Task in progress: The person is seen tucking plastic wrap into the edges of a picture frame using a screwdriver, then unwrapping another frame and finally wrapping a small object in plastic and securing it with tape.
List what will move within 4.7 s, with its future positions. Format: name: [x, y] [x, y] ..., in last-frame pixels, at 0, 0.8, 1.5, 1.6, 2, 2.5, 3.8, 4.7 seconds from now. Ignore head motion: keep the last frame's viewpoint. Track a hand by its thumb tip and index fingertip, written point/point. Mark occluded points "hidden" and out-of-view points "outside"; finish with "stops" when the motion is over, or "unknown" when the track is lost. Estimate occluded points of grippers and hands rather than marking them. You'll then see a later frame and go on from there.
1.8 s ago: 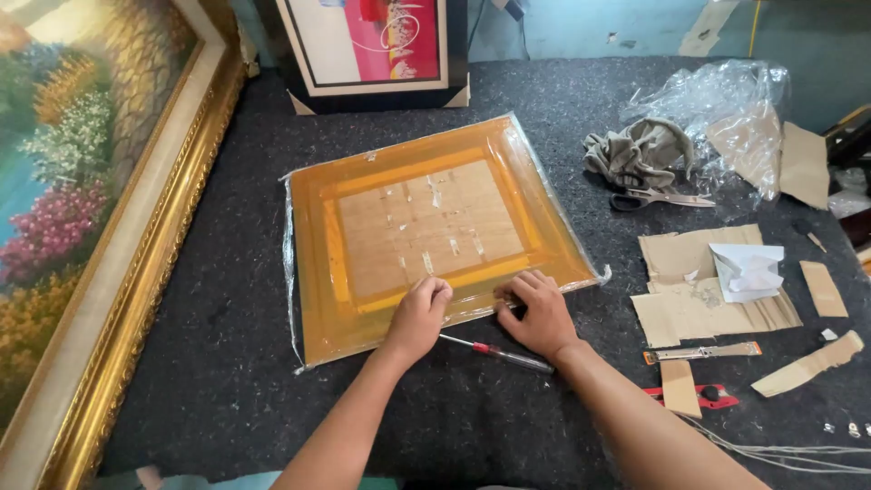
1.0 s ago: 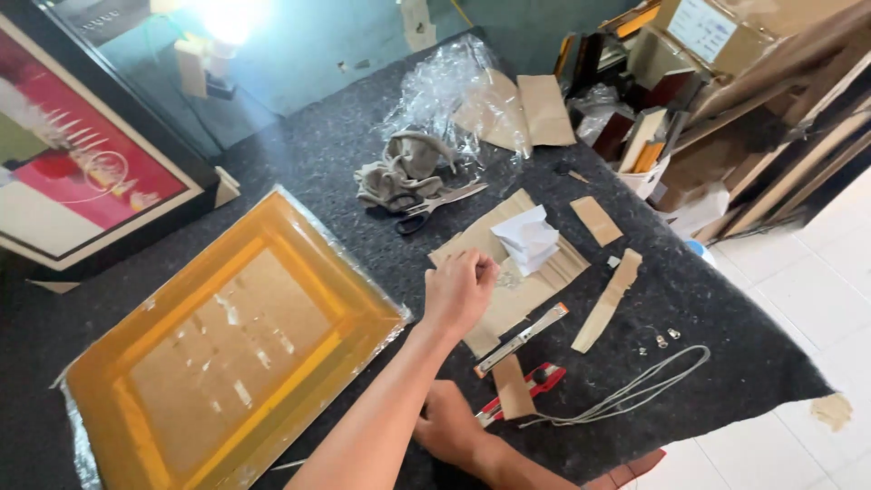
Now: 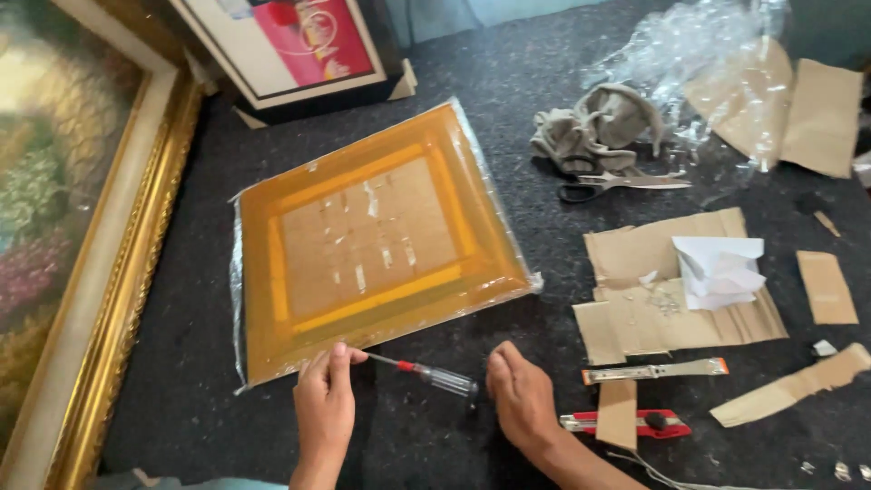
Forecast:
red and clear handled screwdriver: [419, 372] [391, 362] [337, 383] [339, 379] [333, 381] [350, 344] [419, 315] [420, 313]
left hand: [339, 347]/[365, 362] [285, 356]/[269, 332] [311, 356]/[271, 310] [312, 356]/[270, 310] [315, 354]/[272, 309] [295, 348]/[264, 313] [313, 351]/[311, 355] [294, 361]/[297, 362]
right hand: [494, 356]/[497, 383] [420, 365]/[425, 395] [361, 397]/[356, 365] [367, 397]/[358, 363] [372, 413]/[350, 366] [360, 354]/[368, 334] [426, 329]/[430, 299] [428, 329]/[431, 298]

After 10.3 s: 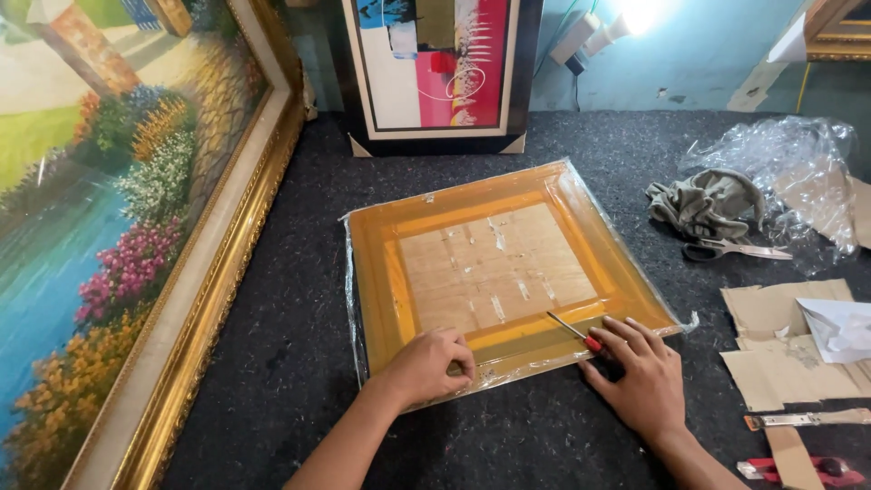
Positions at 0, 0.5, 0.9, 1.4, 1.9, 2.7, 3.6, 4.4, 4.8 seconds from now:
red and clear handled screwdriver: [593, 344] [594, 351] [594, 355] [589, 356] [591, 349] [637, 344] outside [802, 384] [603, 417]
left hand: [472, 382]/[470, 383] [462, 382]/[467, 384] [458, 385]/[457, 385] [457, 378]/[459, 385] [459, 375]/[460, 383] [493, 384]/[495, 393] [822, 380]/[788, 350] [577, 415]/[574, 418] [417, 399]/[387, 366]
right hand: [584, 363]/[592, 332] [585, 362]/[593, 331] [584, 361]/[591, 330] [598, 358]/[593, 334] [604, 356]/[595, 337] [599, 371]/[594, 344] [640, 392]/[627, 371] [613, 400]/[598, 374] [557, 401]/[539, 388]

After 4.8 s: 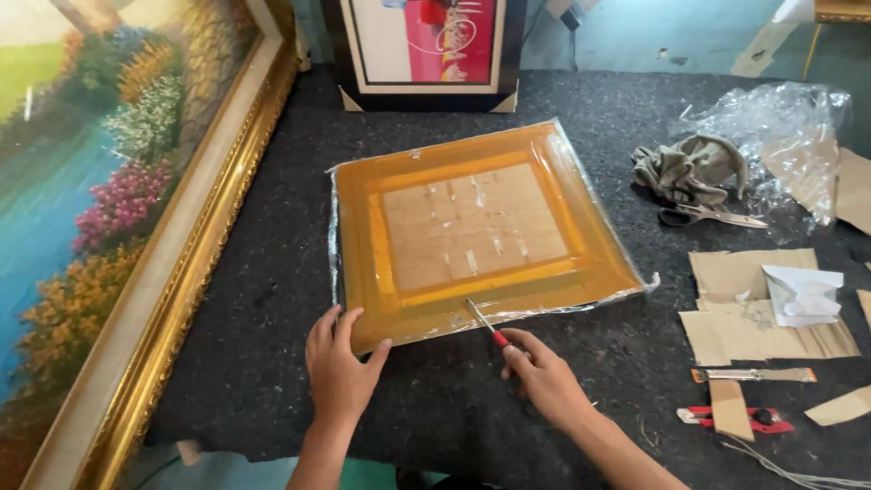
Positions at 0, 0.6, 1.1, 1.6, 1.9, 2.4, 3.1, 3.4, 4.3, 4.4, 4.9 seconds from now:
red and clear handled screwdriver: [501, 339] [417, 358] [414, 354] [419, 354] [432, 353] [467, 349] stops
right hand: [510, 348]/[498, 336] [452, 370]/[446, 352] [439, 362]/[452, 387] [442, 355]/[467, 379] [453, 357]/[448, 335] [407, 329]/[380, 325] [408, 332]/[414, 336] [414, 335]/[415, 321] [415, 339]/[416, 338] [408, 329]/[406, 322] [410, 334]/[406, 326]

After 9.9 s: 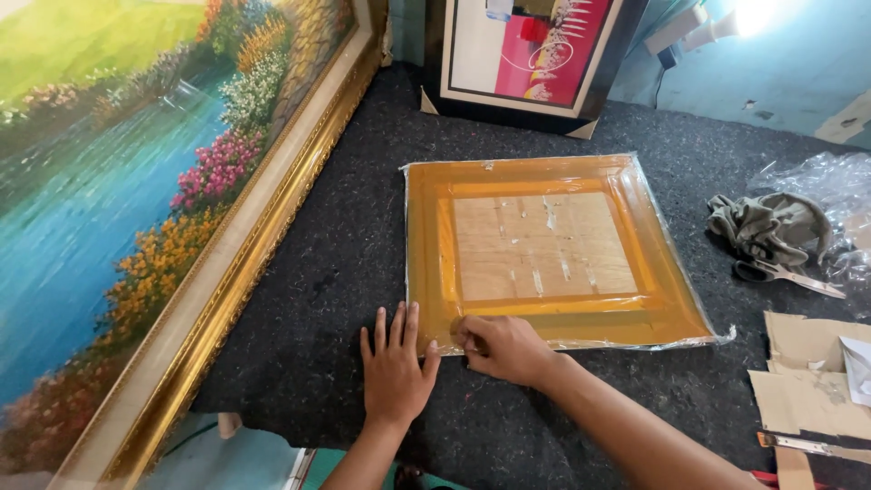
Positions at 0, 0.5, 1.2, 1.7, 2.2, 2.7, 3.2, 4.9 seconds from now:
right hand: [474, 351]/[459, 339] [467, 350]/[475, 347] [477, 345]/[467, 339] [465, 346]/[466, 338] [483, 356]/[490, 348] [469, 348]/[474, 350] [473, 337]/[480, 341] outside

